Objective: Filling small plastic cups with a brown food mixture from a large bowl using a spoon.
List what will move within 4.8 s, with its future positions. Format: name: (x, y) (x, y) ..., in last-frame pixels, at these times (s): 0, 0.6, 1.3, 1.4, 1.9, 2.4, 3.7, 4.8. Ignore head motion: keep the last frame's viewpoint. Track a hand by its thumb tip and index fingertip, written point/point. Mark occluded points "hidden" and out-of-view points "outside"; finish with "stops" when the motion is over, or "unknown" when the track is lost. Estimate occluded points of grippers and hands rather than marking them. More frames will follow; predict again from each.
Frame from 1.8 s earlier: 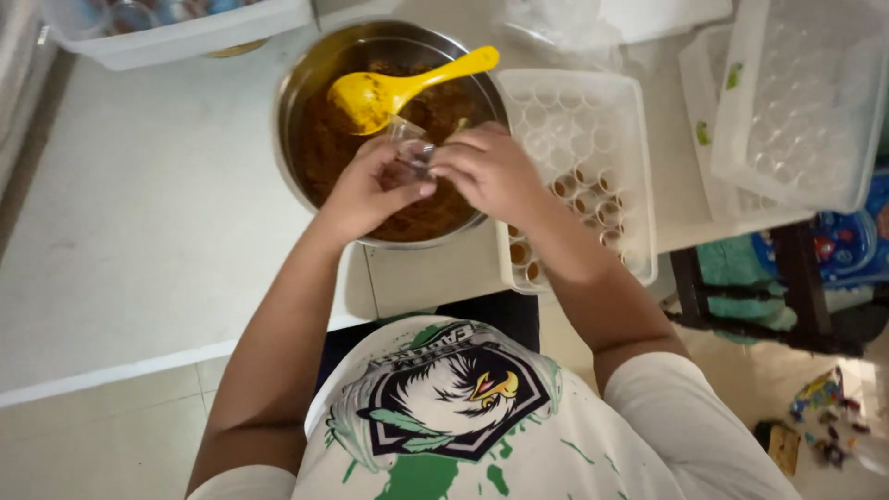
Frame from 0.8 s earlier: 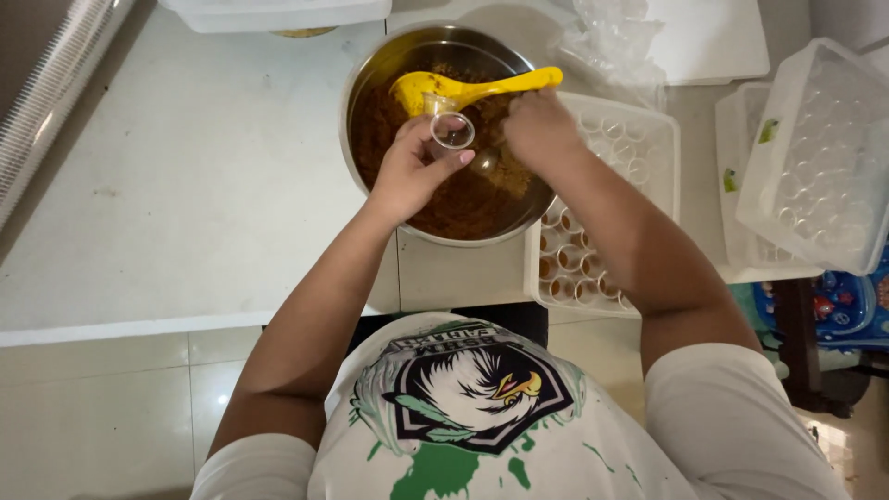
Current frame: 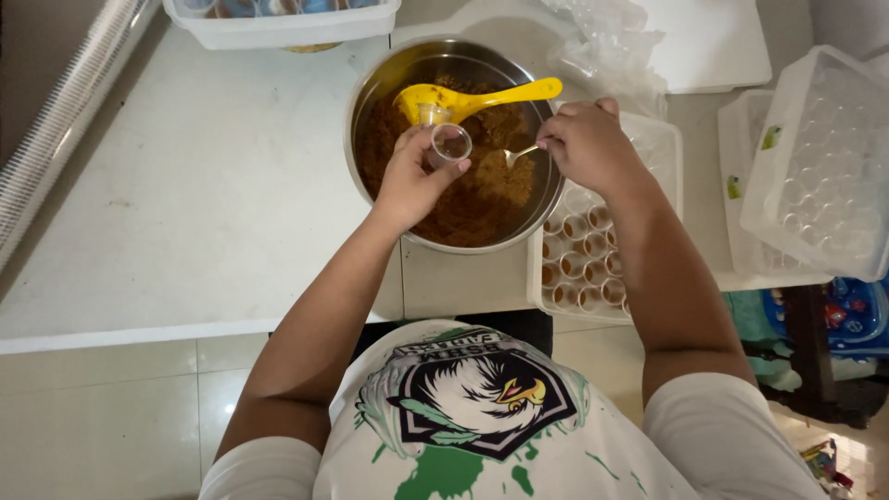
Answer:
small metal spoon: (520, 154) (510, 164) (498, 176) (502, 175) (524, 173) (549, 170) stops
small clear plastic cup: (450, 143) (464, 151) (465, 163) (470, 167) (469, 174) (473, 174) (501, 137) (667, 185)
small clear plastic cup: (433, 117) (452, 128) (464, 127) (470, 130) (469, 157) (469, 163) (463, 171) (450, 156)
left hand: (465, 167)/(458, 133) (478, 178)/(473, 155) (479, 193)/(479, 157) (478, 195)/(481, 158) (473, 192)/(476, 183) (467, 196)/(462, 144) (467, 198)/(472, 167) (446, 172)/(455, 148)
right hand: (543, 145)/(540, 145) (515, 140)/(507, 133) (507, 152)/(501, 118) (496, 154)/(483, 121) (477, 188)/(476, 159) (465, 200)/(479, 169) (502, 146)/(501, 138) (667, 188)/(665, 186)

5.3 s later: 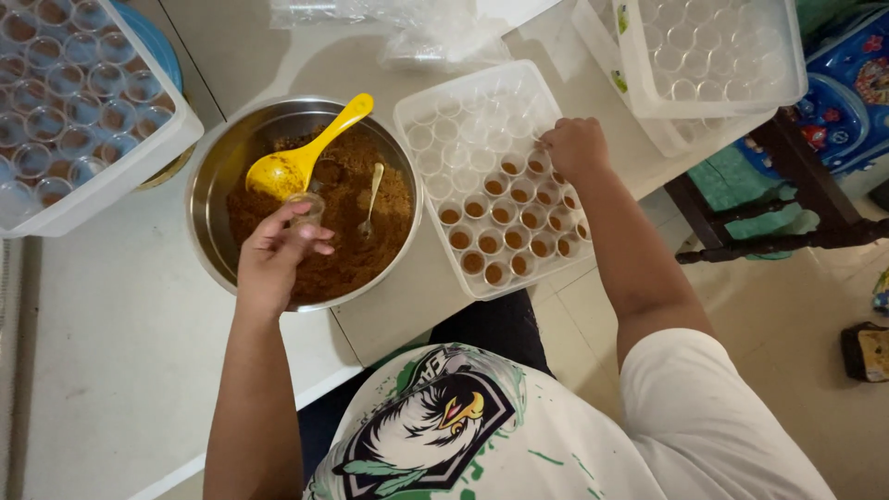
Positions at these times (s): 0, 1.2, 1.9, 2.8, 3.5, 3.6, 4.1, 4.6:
small metal spoon: (372, 199) (372, 199) (372, 199) hidden (363, 218) (364, 217) (367, 198) (366, 197)
small clear plastic cup: (543, 147) (514, 156) stops
small clear plastic cup: (304, 211) (308, 217) (290, 206) (329, 228) (302, 205) stops
small clear plastic cup: hidden hidden hidden (351, 179) (279, 193) (281, 190) (283, 190) (274, 190)
left hand: (310, 229)/(310, 208) (319, 218)/(304, 208) (312, 216)/(303, 197) (344, 259)/(346, 231) (324, 225)/(320, 201) stops
right hand: (550, 144)/(545, 147) (325, 202)/(315, 203) (523, 113)/(519, 100) (373, 189)/(368, 187) (389, 187)/(389, 181) (392, 190)/(390, 180) (400, 155)/(408, 151) (406, 172)/(399, 171)

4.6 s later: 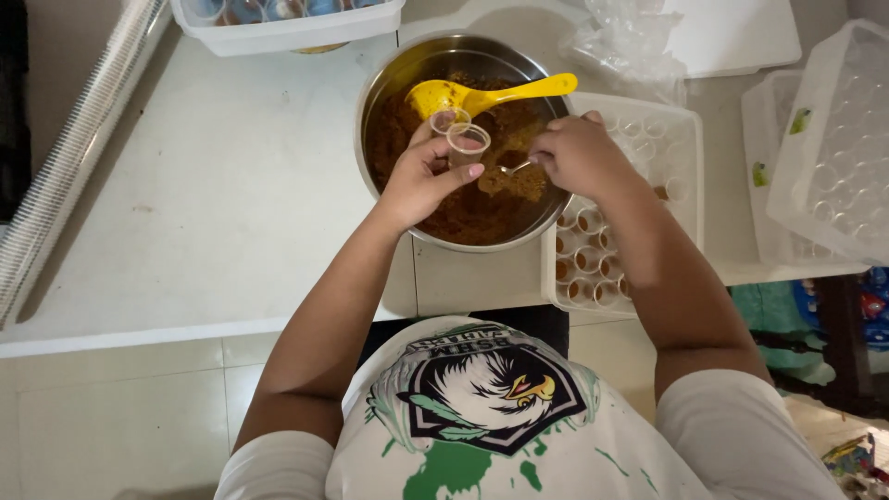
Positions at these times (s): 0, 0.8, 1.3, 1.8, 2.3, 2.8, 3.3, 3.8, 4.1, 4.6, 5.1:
small metal spoon: (517, 168) (545, 137) (527, 160) (513, 178) (506, 182) (496, 187) (496, 187) (485, 188) (486, 190) (534, 109) (494, 136)
small clear plastic cup: (468, 142) (475, 156) (491, 176) (474, 160) (477, 166) (537, 127) (465, 143) (465, 138) (466, 136) (475, 148) (488, 175)
small clear plastic cup: (449, 122) (454, 132) (476, 145) (471, 138) (472, 142) (472, 149) (466, 126) (450, 120) (452, 119) (453, 115) (474, 136)
left hand: (478, 172)/(479, 150) (485, 188)/(485, 163) (491, 210)/(497, 181) (481, 188)/(493, 167) (484, 199)/(494, 172) (417, 137)/(460, 189) (483, 174)/(478, 163) (477, 167)/(473, 147) (480, 165)/(477, 144) (483, 178)/(479, 144) (485, 199)/(483, 163)
right hand: (542, 164)/(534, 161) (569, 131)/(569, 132) (522, 152)/(509, 133) (543, 176)/(536, 174) (489, 188)/(475, 165) (554, 137)/(546, 138) (485, 161)/(479, 151) (499, 164)/(502, 165) (481, 159)/(487, 162) (570, 116)/(563, 118) (519, 133)/(520, 134)

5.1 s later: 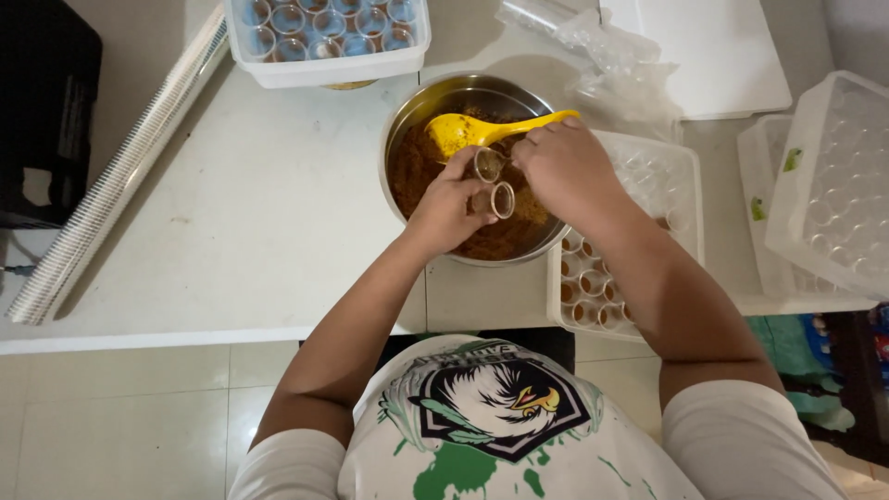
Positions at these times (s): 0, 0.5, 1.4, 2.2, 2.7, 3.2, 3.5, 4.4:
small metal spoon: (504, 160) (507, 163) (534, 175) (499, 210) stops
small clear plastic cup: (497, 201) (497, 203) (494, 212) (515, 159) (487, 183) (492, 187) (491, 189) (504, 166)
small clear plastic cup: (485, 165) (486, 166) (480, 169) (482, 168) (475, 189) (490, 202) (488, 204) (491, 183)
left hand: (494, 224)/(493, 191) (494, 224)/(493, 192) (497, 223)/(504, 197) (493, 219)/(497, 195) (485, 207)/(475, 186) (488, 215)/(493, 169) (489, 219)/(494, 174) (492, 211)/(484, 164)
right hand: (526, 163)/(528, 165) (522, 162)/(525, 164) (561, 178)/(556, 179) (519, 188)/(515, 181) (479, 211)/(501, 183) (484, 220)/(497, 179) (483, 223)/(496, 187) (519, 176)/(514, 176)

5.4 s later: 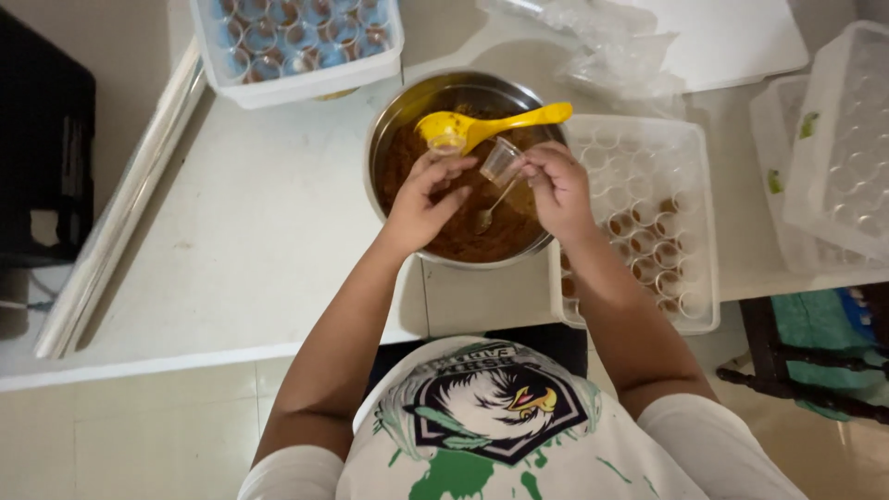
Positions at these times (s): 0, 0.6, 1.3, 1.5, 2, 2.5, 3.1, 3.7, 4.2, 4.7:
small metal spoon: (497, 201) (497, 201) (497, 201) (497, 201) (497, 201) (497, 201) (497, 201) (496, 202) (510, 176) (505, 186)
small clear plastic cup: (446, 146) (439, 148) (435, 148) (434, 148) (434, 148) (431, 147) (438, 149) (429, 133) (434, 135) (427, 130)
small clear plastic cup: (501, 161) (704, 179) (665, 194) (663, 194) stops
small clear plastic cup: hidden hidden hidden hidden hidden hidden (653, 160) (457, 159) (462, 158) (457, 152)
left hand: (465, 196)/(471, 163) (448, 190)/(458, 167) (446, 190)/(456, 166) (445, 190)/(456, 167) (446, 188)/(456, 167) (444, 188)/(454, 167) (459, 195)/(463, 167) (470, 182)/(456, 153) (476, 182)/(463, 151) (473, 176)/(457, 143)
right hand: (528, 167)/(523, 158) (716, 178)/(714, 173) (657, 201)/(660, 201) (657, 201)/(660, 200) (655, 203)/(659, 203) (709, 173)/(712, 171) (645, 158)/(647, 156) (516, 186)/(518, 190) (533, 165)/(539, 164) (547, 158)/(547, 157)

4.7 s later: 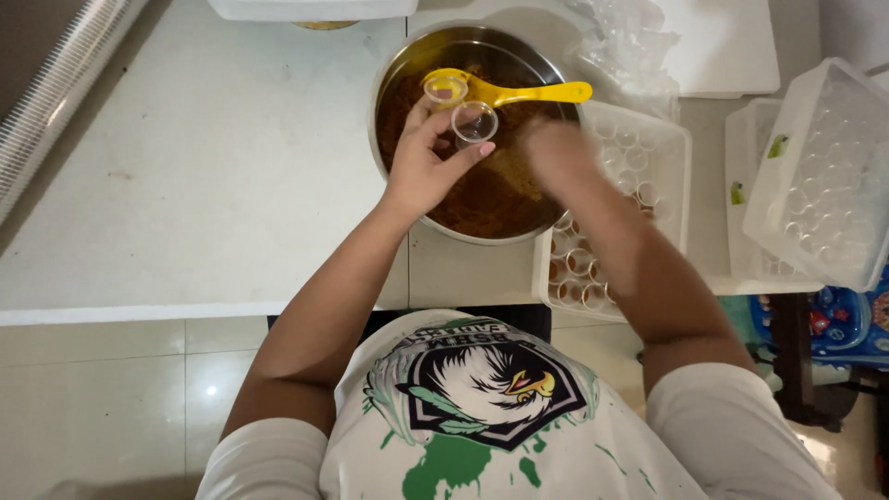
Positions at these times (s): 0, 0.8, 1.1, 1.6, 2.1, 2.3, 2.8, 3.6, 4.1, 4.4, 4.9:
small metal spoon: (497, 166) (487, 183) (538, 158) (532, 157) (527, 156) (516, 166) (501, 146) (508, 168) (544, 143) (507, 152) (512, 169)
small clear plastic cup: (444, 92) (443, 94) (439, 95) (461, 112) (464, 106) (462, 107) (459, 116) (462, 121) (457, 111) (459, 114) (465, 119)
small clear plastic cup: (474, 122) (472, 126) (472, 128) (484, 148) (482, 152) (480, 154) (484, 154) (486, 162) (481, 156) (483, 158) (489, 165)
left hand: (486, 151)/(475, 113) (482, 154)/(472, 112) (482, 155)/(470, 112) (490, 176)/(474, 134) (488, 177)/(488, 134) (484, 179)/(487, 135) (484, 182)/(473, 142) (482, 187)/(477, 145) (482, 181)/(483, 138) (483, 183)/(479, 143) (478, 185)/(483, 146)
right hand: (542, 145)/(540, 143) (507, 185)/(504, 180) (554, 167)/(552, 166) (532, 145)/(531, 147) (553, 150)/(550, 147) (544, 171)/(541, 169) (534, 174)/(522, 152) (532, 175)/(530, 172) (570, 162)/(568, 159) (541, 176)/(527, 157) (535, 173)/(533, 165)

